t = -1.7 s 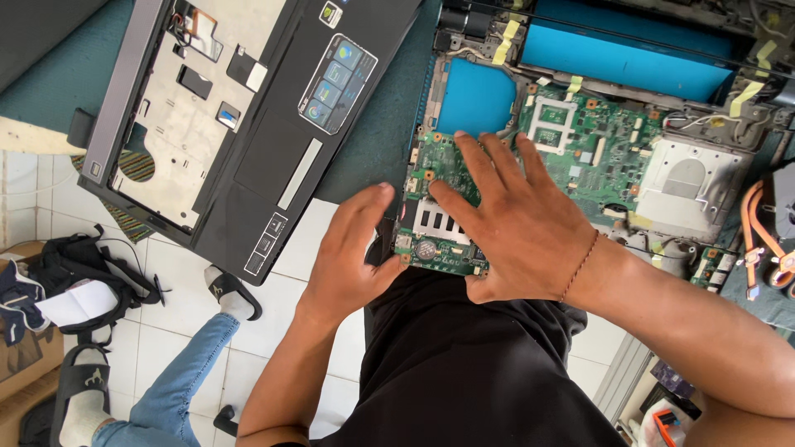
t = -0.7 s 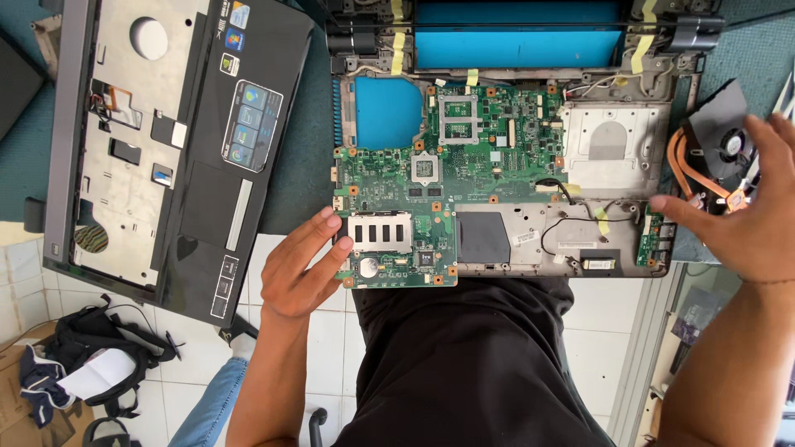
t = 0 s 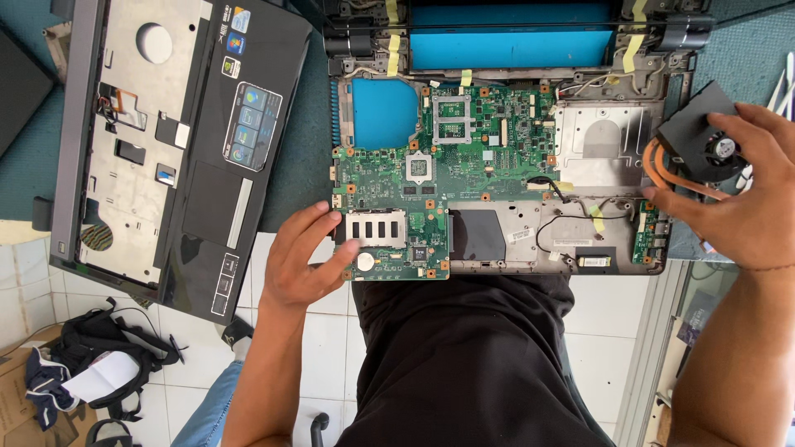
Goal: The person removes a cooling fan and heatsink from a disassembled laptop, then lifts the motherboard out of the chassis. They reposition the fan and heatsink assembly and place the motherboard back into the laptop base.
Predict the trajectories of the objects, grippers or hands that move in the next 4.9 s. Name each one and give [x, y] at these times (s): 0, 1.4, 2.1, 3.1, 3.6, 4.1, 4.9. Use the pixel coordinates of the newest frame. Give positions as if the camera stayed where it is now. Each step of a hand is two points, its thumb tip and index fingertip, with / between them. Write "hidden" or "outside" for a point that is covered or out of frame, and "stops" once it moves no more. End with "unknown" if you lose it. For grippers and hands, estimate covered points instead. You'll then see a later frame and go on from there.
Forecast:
black cooling fan with copper heatsink: [701, 149] [649, 150] [680, 128] stops
green laptop motherboard: [435, 171] [435, 169] [441, 165] [439, 144] stops
left hand: [352, 246]/[354, 241] [346, 256]/[359, 227] [351, 270]/[377, 217] [516, 169]/[500, 180] [518, 161]/[517, 164] [522, 174]/[520, 172] [499, 205]/[503, 171]
right hand: [655, 189]/[712, 120] [635, 199]/[665, 135] [548, 178]/[548, 170] [541, 180]/[552, 177] [538, 183]/[544, 180] [539, 182]/[554, 183] [544, 187]/[545, 170]

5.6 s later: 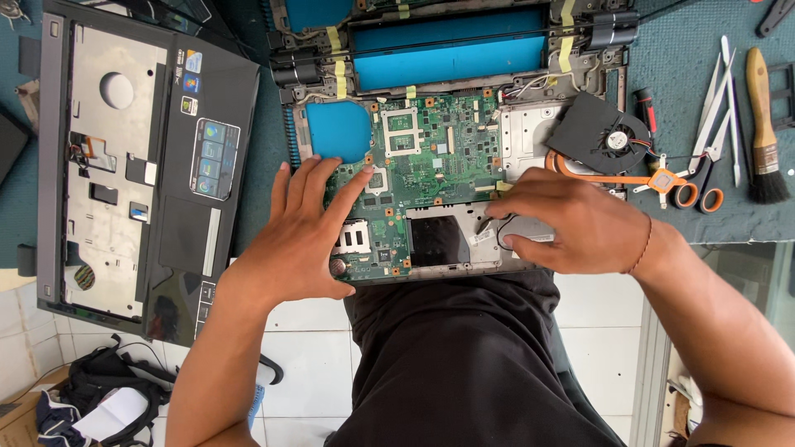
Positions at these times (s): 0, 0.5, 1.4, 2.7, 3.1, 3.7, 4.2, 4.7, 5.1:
green laptop motherboard: [400, 176] [397, 178] [391, 184] [387, 186] [358, 197] [380, 198] [370, 197] stops
left hand: [358, 298]/[369, 175] [361, 294]/[368, 185] [355, 298]/[356, 187] [333, 282]/[298, 179] [295, 246]/[286, 214] [287, 213]/[293, 192] [291, 250]/[295, 205] [312, 271]/[307, 240] [286, 276]/[297, 232]
right hand: [505, 240]/[490, 214] [579, 199]/[601, 114] [490, 175]/[503, 150] [499, 170]/[506, 158] [381, 259]/[357, 180] [339, 198]/[318, 167] [342, 189]/[317, 165] [342, 203]/[318, 167] [599, 131]/[621, 83]

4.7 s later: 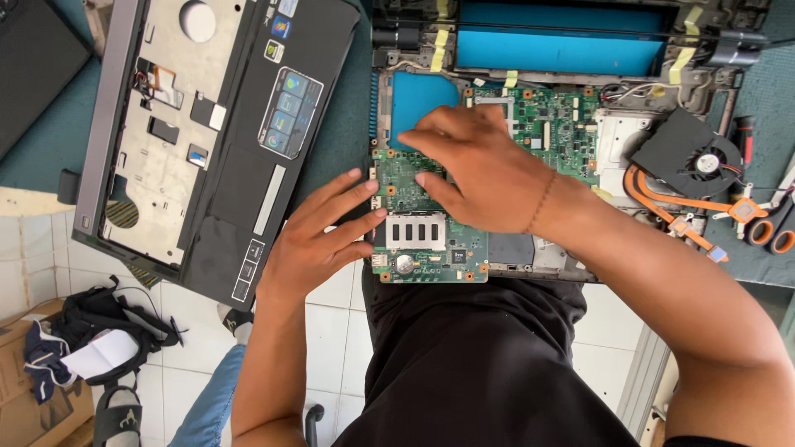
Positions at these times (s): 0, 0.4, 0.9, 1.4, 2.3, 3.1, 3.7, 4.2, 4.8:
black cooling fan with copper heatsink: [683, 165] [683, 165] [678, 164] [680, 173] [406, 180] [381, 166] [360, 98] [367, 162] [334, 109]
green laptop motherboard: [470, 176] [480, 173] [485, 167] [477, 157] [470, 138] [462, 130] [457, 133] [453, 118] [455, 132]
left hand: [379, 246]/[384, 213] [367, 248]/[381, 203] [351, 207]/[370, 178] [340, 180]/[365, 160] [347, 145]/[327, 138] [383, 182]/[366, 145] [355, 179]/[342, 164] [360, 164]/[363, 163] [331, 154]/[336, 174]
right hand: [423, 180]/[405, 139] [708, 151]/[748, 104] [655, 208]/[712, 131] [656, 220]/[723, 141] [434, 227]/[428, 164] [408, 202]/[424, 174] [598, 131]/[582, 128] [594, 126]/[588, 119] [588, 130]/[585, 124]

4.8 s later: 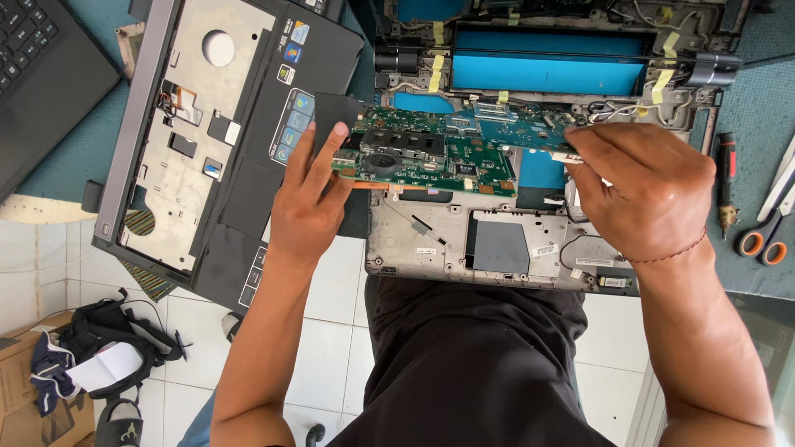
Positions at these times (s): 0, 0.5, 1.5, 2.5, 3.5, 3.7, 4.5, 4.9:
green laptop motherboard: [450, 145] [448, 151] [459, 159] [459, 149] [461, 154] [463, 159] [469, 167] [465, 156]
left hand: [335, 166]/[339, 185] [339, 181]/[331, 211] [348, 185]/[315, 126] [361, 182]/[361, 124] [346, 192]/[366, 131] [355, 207]/[368, 139] [357, 211]/[380, 161] [360, 223]/[372, 140]
right hand: [573, 142]/[569, 137] [572, 144]/[568, 137] [577, 154]/[564, 150] [509, 292]/[488, 226] [522, 299]/[507, 225] [524, 299]/[509, 229] [515, 301]/[512, 204] [522, 299]/[509, 187]

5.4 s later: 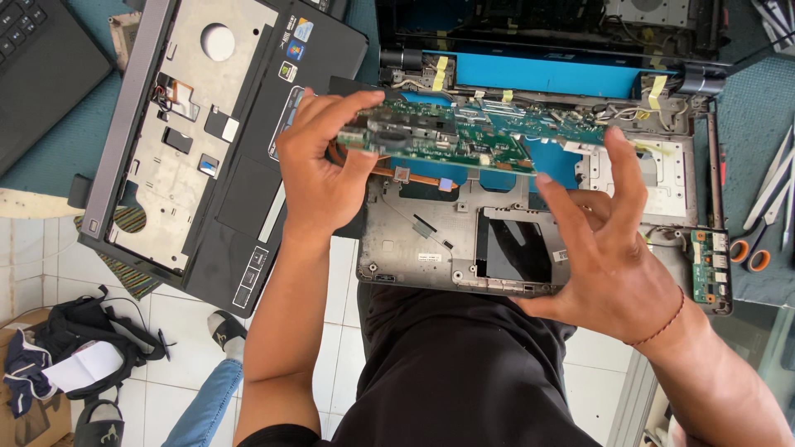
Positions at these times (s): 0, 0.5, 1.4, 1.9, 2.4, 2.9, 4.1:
black cooling fan with copper heatsink: [379, 164] [379, 164] [379, 164] [376, 129] [376, 131] [376, 136] [392, 142]
green laptop motherboard: [472, 132] [491, 82] [513, 47] stops
left hand: [373, 146]/[382, 103] [372, 69]/[365, 94] [399, 125]/[354, 38] [355, 182]/[371, 94] [359, 186]/[374, 123] [358, 193]/[371, 127] [377, 198]/[361, 134]
right hand: [503, 312]/[537, 186] [508, 311]/[524, 193] [510, 306]/[514, 204] [507, 303]/[508, 208] [505, 305]/[501, 210] [505, 299]/[500, 215] [507, 299]/[506, 215]

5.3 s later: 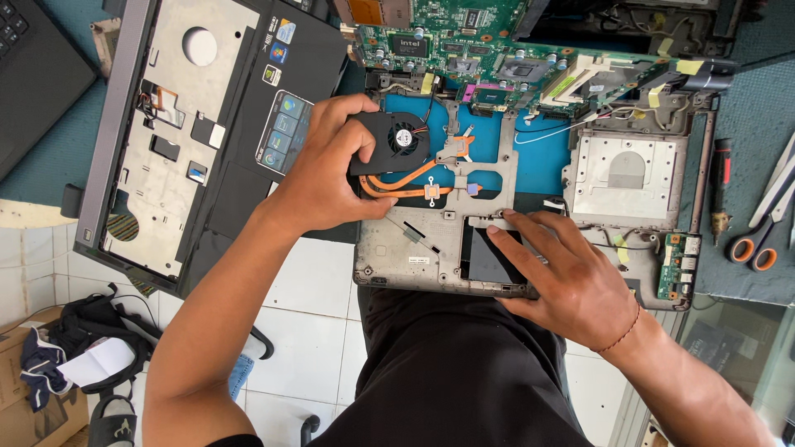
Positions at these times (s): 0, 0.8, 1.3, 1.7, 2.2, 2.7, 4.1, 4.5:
black cooling fan with copper heatsink: [394, 151] [412, 144] [418, 149] [418, 151] [419, 149] stops
left hand: [390, 200]/[362, 159] [405, 199]/[385, 146] [410, 205]/[399, 148] [407, 195]/[395, 142] [411, 201]/[401, 140] [396, 195]/[390, 140] [393, 200]/[402, 123] [391, 200]/[396, 122]

